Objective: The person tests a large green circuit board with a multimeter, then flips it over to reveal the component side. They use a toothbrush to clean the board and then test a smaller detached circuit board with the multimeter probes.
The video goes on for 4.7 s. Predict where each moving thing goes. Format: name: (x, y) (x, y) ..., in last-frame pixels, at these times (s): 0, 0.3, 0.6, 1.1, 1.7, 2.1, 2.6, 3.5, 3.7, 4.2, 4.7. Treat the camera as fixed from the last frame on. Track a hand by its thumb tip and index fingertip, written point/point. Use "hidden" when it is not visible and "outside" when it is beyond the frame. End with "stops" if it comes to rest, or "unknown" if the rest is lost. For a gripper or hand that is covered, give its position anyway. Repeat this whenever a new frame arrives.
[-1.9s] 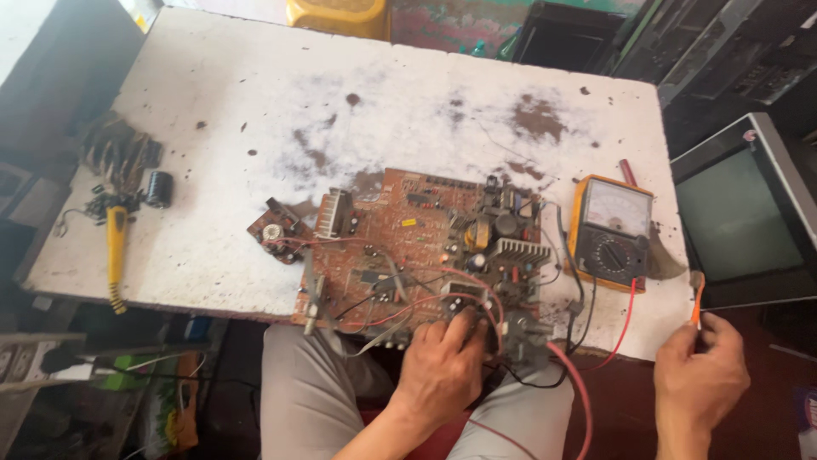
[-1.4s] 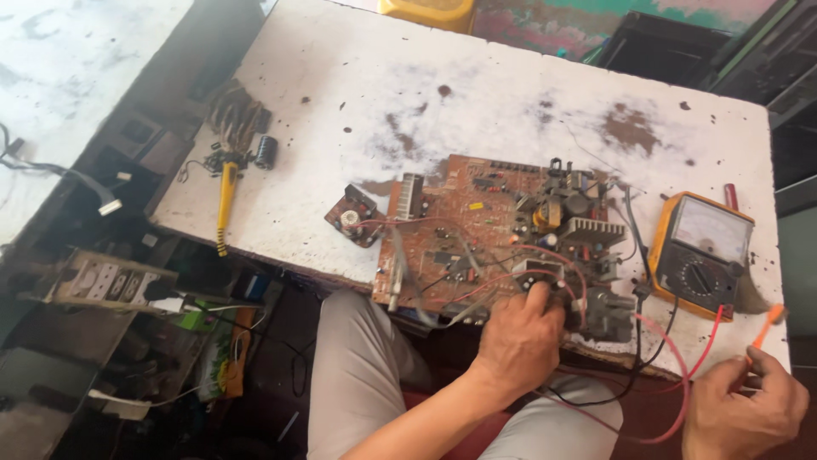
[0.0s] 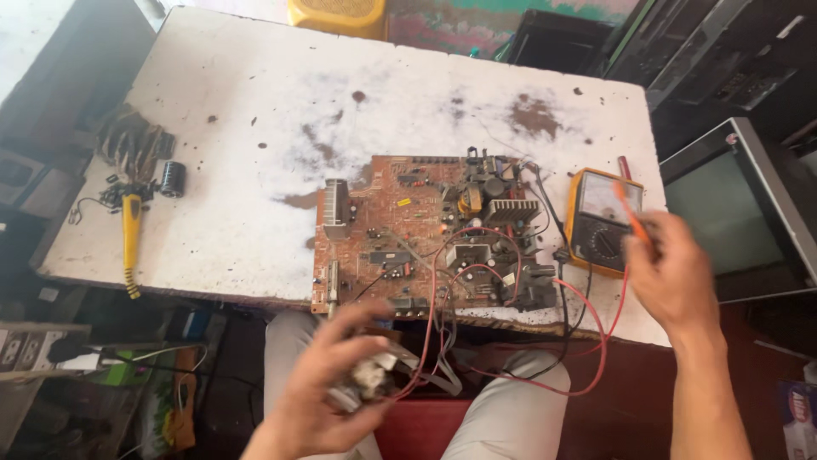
large brown circuit board: (431, 236) (440, 233) (433, 189) stops
small circuit board with green underside: (365, 376) (409, 346) (391, 280) (375, 324) (360, 292) (374, 281) (376, 283) (380, 288) (388, 288) (405, 290) (395, 284)
orange toothbrush: (634, 220) (546, 207) (542, 159) (581, 128) (558, 149) stops
left hand: (391, 401)/(386, 338) (414, 368)/(412, 302) (410, 305)/(397, 241) (371, 353)/(358, 280) (372, 318)/(351, 265) (389, 309)/(361, 254) (388, 312)/(367, 263) (393, 319)/(373, 266) (400, 319)/(379, 267) (414, 320)/(394, 269) (407, 312)/(386, 262)
right hand: (627, 238)/(640, 219) (537, 228)/(561, 230) (526, 177)/(554, 195) (586, 143)/(588, 128) (703, 332)/(706, 325) (571, 347)/(587, 335) (554, 348)/(546, 337) (654, 407)/(649, 411) (639, 403)/(633, 410) (695, 373)/(680, 366) (731, 278)/(708, 269)

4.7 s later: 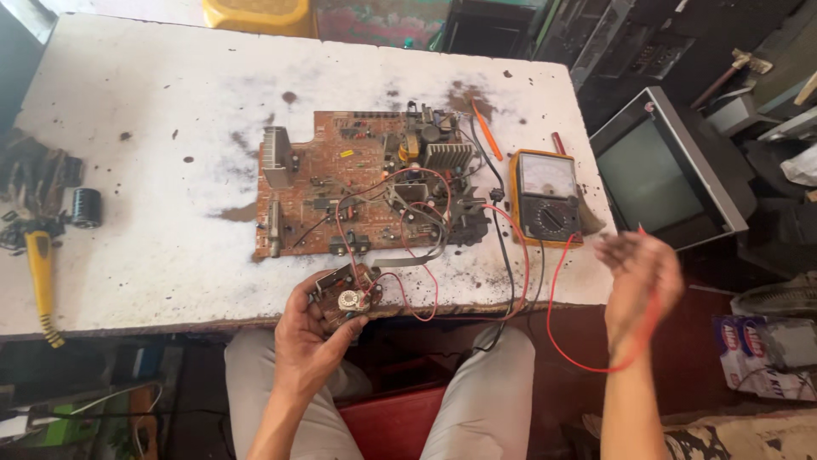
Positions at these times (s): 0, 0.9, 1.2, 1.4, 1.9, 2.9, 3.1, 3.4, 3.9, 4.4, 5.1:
small circuit board with green underside: (346, 294) (351, 299) (349, 301) (344, 301) (340, 301) (406, 294) (405, 289) (407, 281) (411, 277) (401, 287) (403, 278)
red multimeter probe: (651, 262) (585, 232) (580, 245) (571, 244) (573, 243) (454, 304) (446, 292) (435, 282) (441, 279) (432, 275) (434, 257)
black multimeter probe: (629, 250) (594, 203) (589, 205) (592, 206) (588, 216) (419, 262) (417, 257) (414, 247) (413, 247) (310, 264) (334, 290)
left hand: (361, 320)/(333, 273) (366, 325)/(341, 278) (362, 326)/(335, 279) (358, 327)/(332, 280) (354, 330)/(327, 284) (395, 279)/(394, 312) (399, 267)/(392, 305) (390, 267)/(376, 272) (393, 266)/(399, 245) (328, 251)/(327, 231) (354, 288)/(354, 285)
right hand: (647, 241)/(628, 237) (555, 228)/(564, 218) (544, 231)/(562, 226) (539, 227)/(562, 225) (541, 226)/(562, 227) (426, 323)/(431, 302) (410, 309)/(423, 286) (398, 306)/(417, 273) (395, 300)/(424, 261) (389, 293)/(410, 256) (399, 261)/(400, 247)

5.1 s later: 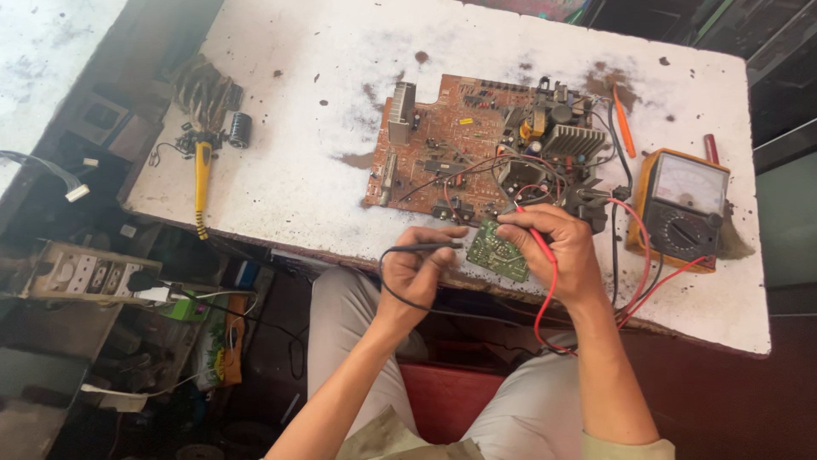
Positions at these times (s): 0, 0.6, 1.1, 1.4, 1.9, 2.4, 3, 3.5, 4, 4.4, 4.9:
red multimeter probe: (537, 236) (564, 258) (541, 279) (541, 266) (551, 262) (548, 260) (575, 278) (527, 301) (519, 302) stops
black multimeter probe: (428, 247) (442, 253) (442, 267) (444, 264) (432, 236) (443, 238) stops
left hand: (447, 249)/(448, 246) (466, 258)/(464, 250) (461, 269)/(460, 260) (462, 267)/(462, 258) (448, 238)/(450, 230) (458, 240)/(460, 228) (459, 235)/(459, 223) (461, 236)/(461, 224) (463, 239)/(462, 225) stops
right hand: (500, 232)/(503, 219) (520, 253)/(537, 223) (507, 275)/(525, 251) (507, 266)/(524, 241) (512, 269)/(532, 239) (513, 272)/(529, 240) (567, 284)/(583, 264) (514, 286)/(520, 278) (505, 286)/(510, 281) stops

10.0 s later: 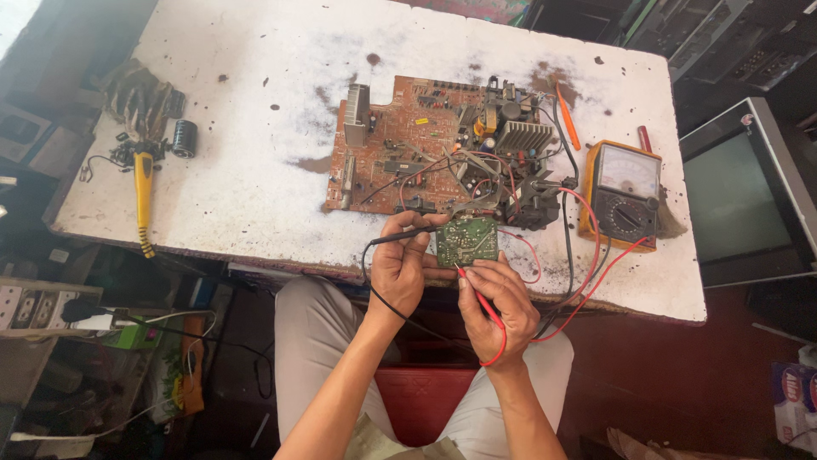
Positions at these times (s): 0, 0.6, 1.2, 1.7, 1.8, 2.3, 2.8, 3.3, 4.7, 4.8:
red multimeter probe: (476, 293) (479, 290) (503, 287) (494, 290) stops
right hand: (463, 277)/(467, 273) (470, 278)/(474, 269) (495, 278)/(503, 271) (487, 278)/(494, 285) stops

